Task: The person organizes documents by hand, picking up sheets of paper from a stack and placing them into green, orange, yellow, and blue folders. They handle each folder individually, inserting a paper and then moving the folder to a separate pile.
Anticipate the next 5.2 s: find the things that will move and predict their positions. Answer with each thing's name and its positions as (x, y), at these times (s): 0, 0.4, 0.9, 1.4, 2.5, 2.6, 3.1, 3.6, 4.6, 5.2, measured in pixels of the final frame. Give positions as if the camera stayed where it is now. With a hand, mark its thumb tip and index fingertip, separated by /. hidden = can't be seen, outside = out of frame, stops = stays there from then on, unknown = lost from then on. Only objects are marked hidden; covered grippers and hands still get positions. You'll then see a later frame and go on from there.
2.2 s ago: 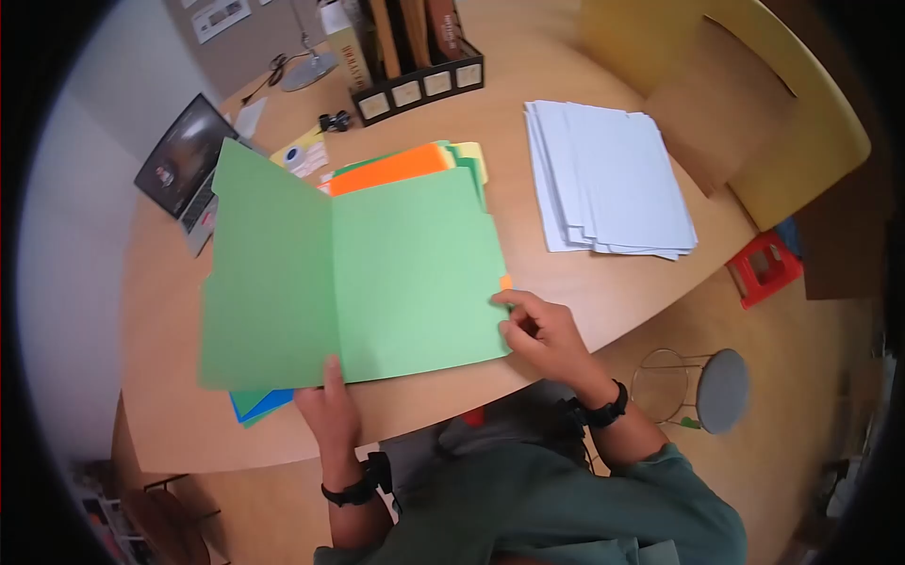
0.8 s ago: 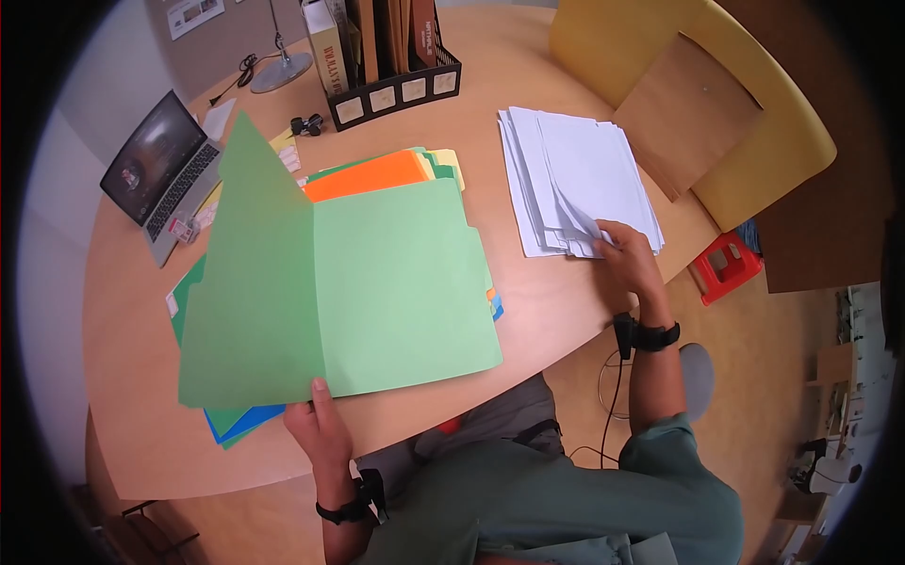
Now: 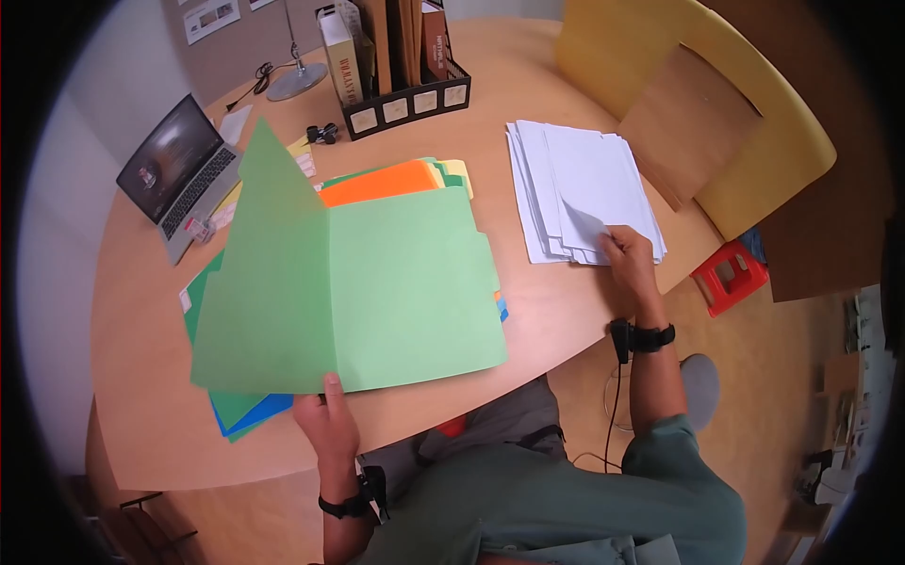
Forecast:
green folder: (353, 290) (331, 296) (307, 293) (309, 308) (417, 274) (419, 282) (399, 269) (225, 318) (243, 336) (243, 336)
white paper sheets: (600, 188) (475, 218) (392, 278) (389, 293) (445, 363) (447, 363) (439, 390) (266, 397) (268, 409) (268, 409)
orange folder: (382, 184) (382, 184) (382, 184) (382, 184) (382, 184) (382, 184) (382, 184) (382, 184) (394, 260) (404, 271)
left hand: (327, 374)/(326, 366) (334, 374)/(336, 379) (340, 378)/(340, 375) (334, 374)/(338, 381) (369, 381)/(359, 363) (369, 381)/(359, 364) (373, 391)/(371, 377) (197, 407)/(197, 391) (379, 365)/(350, 329) (383, 370)/(354, 342)
right hand: (603, 236)/(604, 228) (482, 287)/(472, 275) (394, 361)/(379, 354) (387, 385)/(382, 371) (527, 277)/(497, 293) (517, 282)/(500, 291) (502, 319)/(500, 305) (487, 346)/(483, 334) (487, 317)/(482, 292) (486, 322)/(471, 312)

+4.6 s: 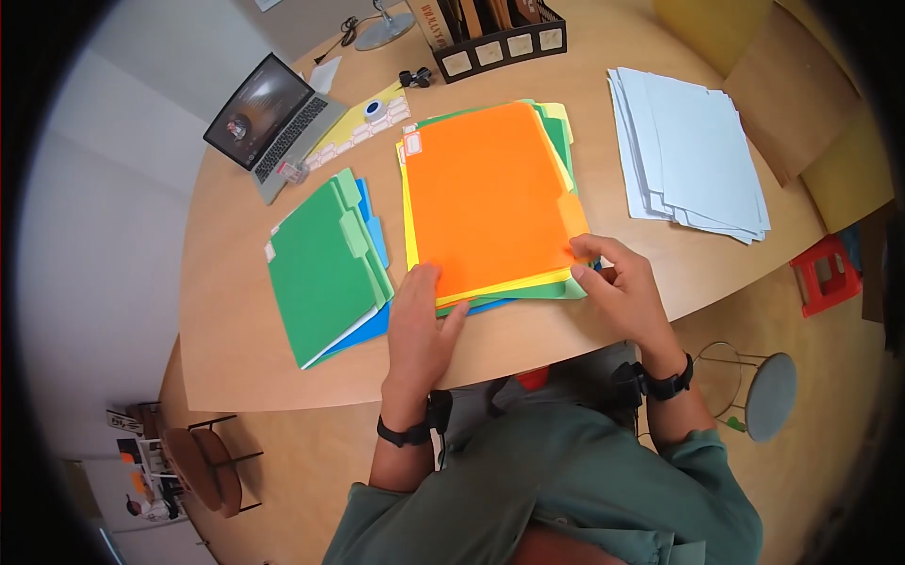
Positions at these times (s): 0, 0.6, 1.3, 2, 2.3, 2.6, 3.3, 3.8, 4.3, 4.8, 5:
orange folder: (491, 202) (500, 213) (502, 211) (498, 207) (484, 199) (497, 211) (443, 204) stops
left hand: (462, 306)/(435, 267) (465, 311)/(438, 281) (470, 309)/(441, 282) (468, 305)/(441, 283) (450, 298)/(440, 288) (426, 295)/(425, 292) (408, 303)/(411, 301) stops
right hand: (577, 268)/(575, 240) (574, 272)/(560, 261) (579, 290)/(562, 263) (574, 290)/(555, 263) (574, 290)/(557, 262) (594, 276)/(583, 246) (582, 288)/(580, 254) (623, 274)/(619, 246) (666, 241)/(662, 233) (663, 241)/(661, 233) (661, 246)/(669, 265)

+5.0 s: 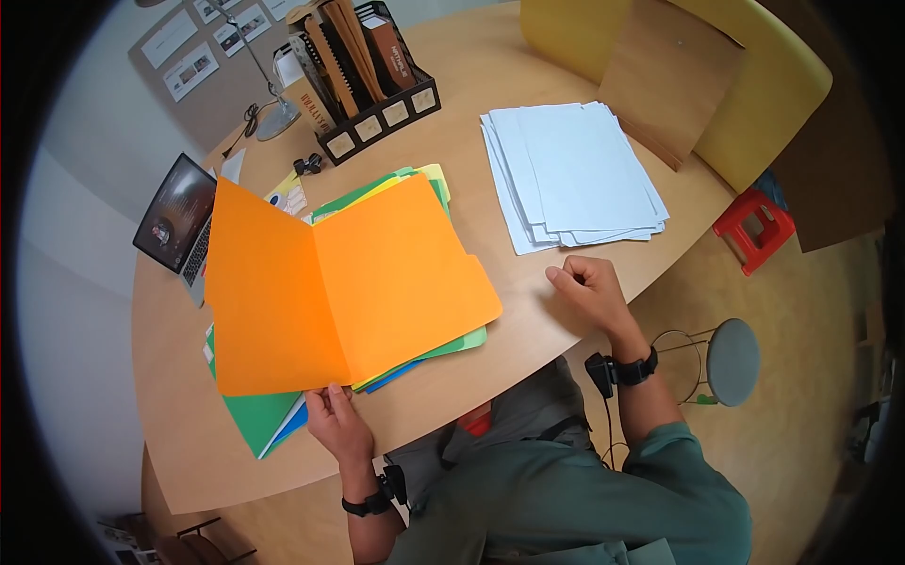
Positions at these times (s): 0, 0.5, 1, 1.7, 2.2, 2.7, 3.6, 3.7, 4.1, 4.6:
right hand: (548, 274)/(563, 288) (545, 273)/(552, 283) (547, 273)/(554, 282) (549, 272)/(555, 280) (548, 272)/(554, 281) (528, 286)/(538, 289) (475, 490)/(466, 495) (473, 492)/(473, 501) (458, 519)/(488, 512) (464, 520)/(447, 529)

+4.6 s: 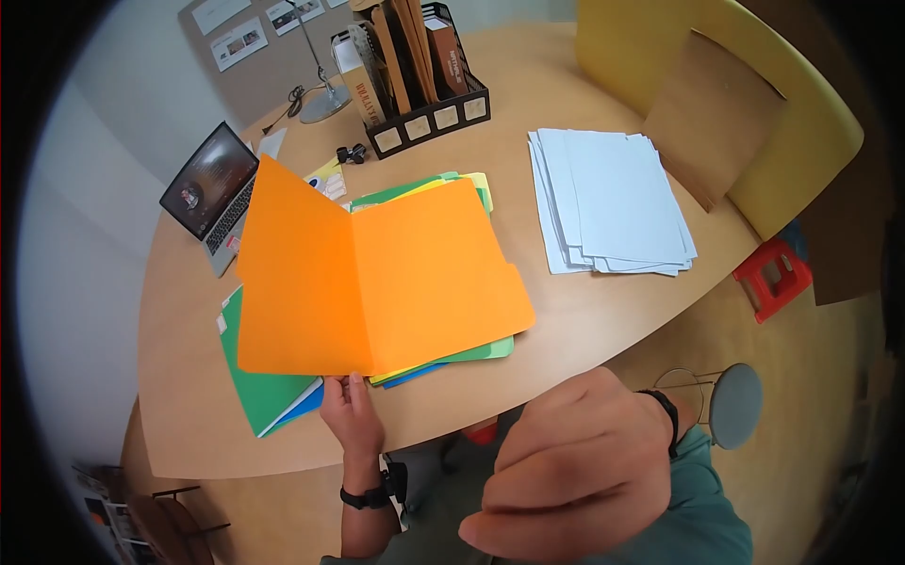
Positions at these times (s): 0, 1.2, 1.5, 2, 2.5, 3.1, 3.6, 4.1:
orange folder: (372, 280) (362, 288) (417, 272) (430, 290) (374, 296) (380, 301) (375, 301) (334, 306)
white paper sheets: (621, 198) (621, 198) (621, 198) (621, 198) (621, 198) (613, 192) (592, 195) (427, 278)
left hand: (352, 375)/(355, 371) (348, 369)/(355, 382) (375, 374)/(373, 359) (362, 380)/(359, 373) (359, 371)/(358, 368) (360, 373)/(361, 373) (360, 373)/(362, 373) (362, 374)/(367, 378)
right hand: (507, 518)/(495, 525) (515, 334)/(518, 309) (512, 338)/(513, 325) (521, 337)/(513, 329) (567, 296)/(572, 263) (612, 235)/(615, 234) (613, 218)/(609, 208) (424, 365)/(404, 349)

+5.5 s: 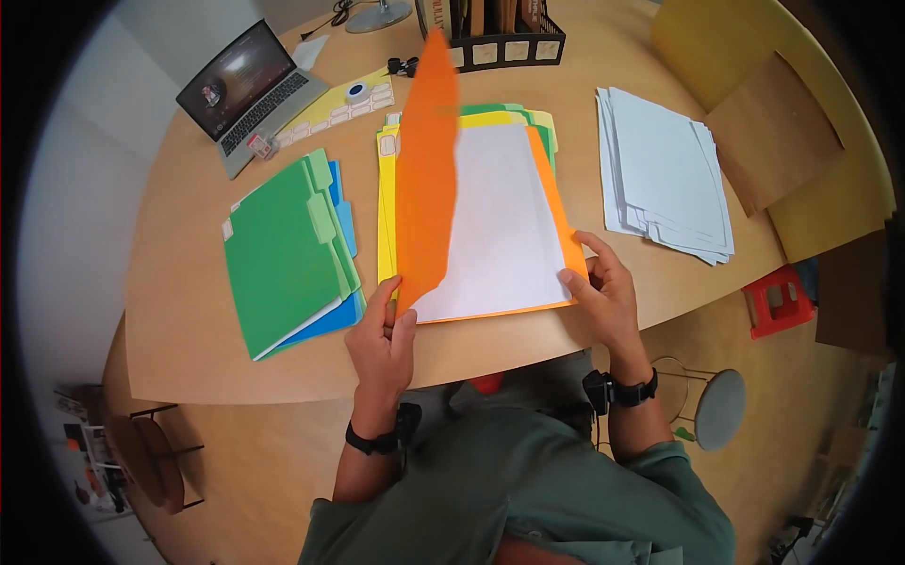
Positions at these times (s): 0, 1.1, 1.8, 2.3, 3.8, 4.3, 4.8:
orange folder: (438, 212) (418, 207) (286, 260) stops
white paper sheets: (502, 223) (511, 291) (342, 273) stops
left hand: (408, 305)/(399, 286) (341, 318)/(344, 302) (254, 337)/(247, 326) (361, 316)/(363, 314) (378, 317)/(367, 300) (432, 317)/(408, 274) (430, 317)/(409, 279)
right hand: (561, 272)/(573, 235) (559, 293)/(560, 289) (561, 295)/(561, 292) (587, 348)/(594, 355) (565, 377)/(569, 372) (551, 271)/(560, 231) (549, 262)/(557, 223)

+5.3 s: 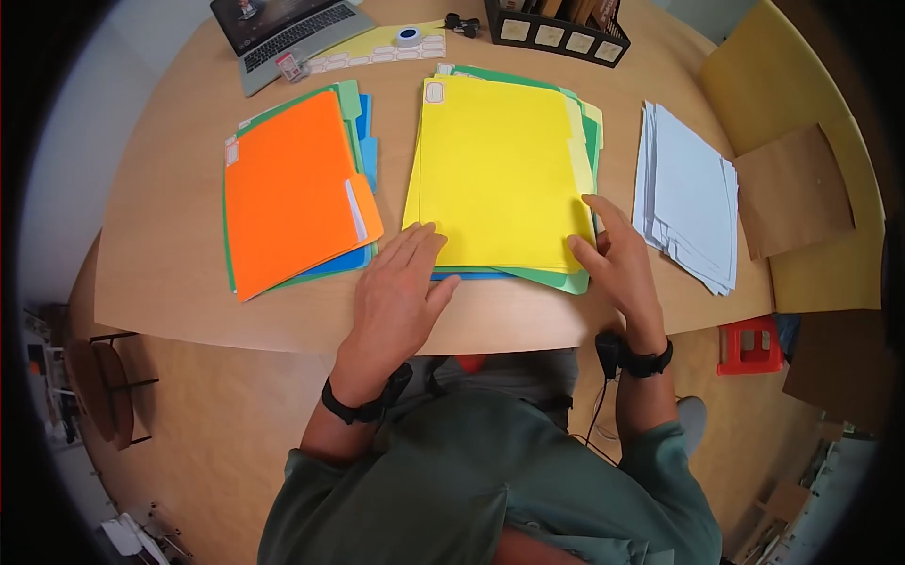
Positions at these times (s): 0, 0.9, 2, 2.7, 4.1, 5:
yellow folder: (503, 175) (503, 175) (518, 186) stops
left hand: (449, 280)/(437, 239) (449, 278)/(436, 240) (451, 267)/(436, 235) (440, 248)/(425, 246) (434, 248)/(417, 250) (432, 245)/(415, 249)
right hand: (576, 243)/(588, 203) (573, 231)/(581, 186) (599, 259)/(600, 181) (655, 259)/(662, 228) (654, 254)/(664, 233) (652, 253)/(669, 231)

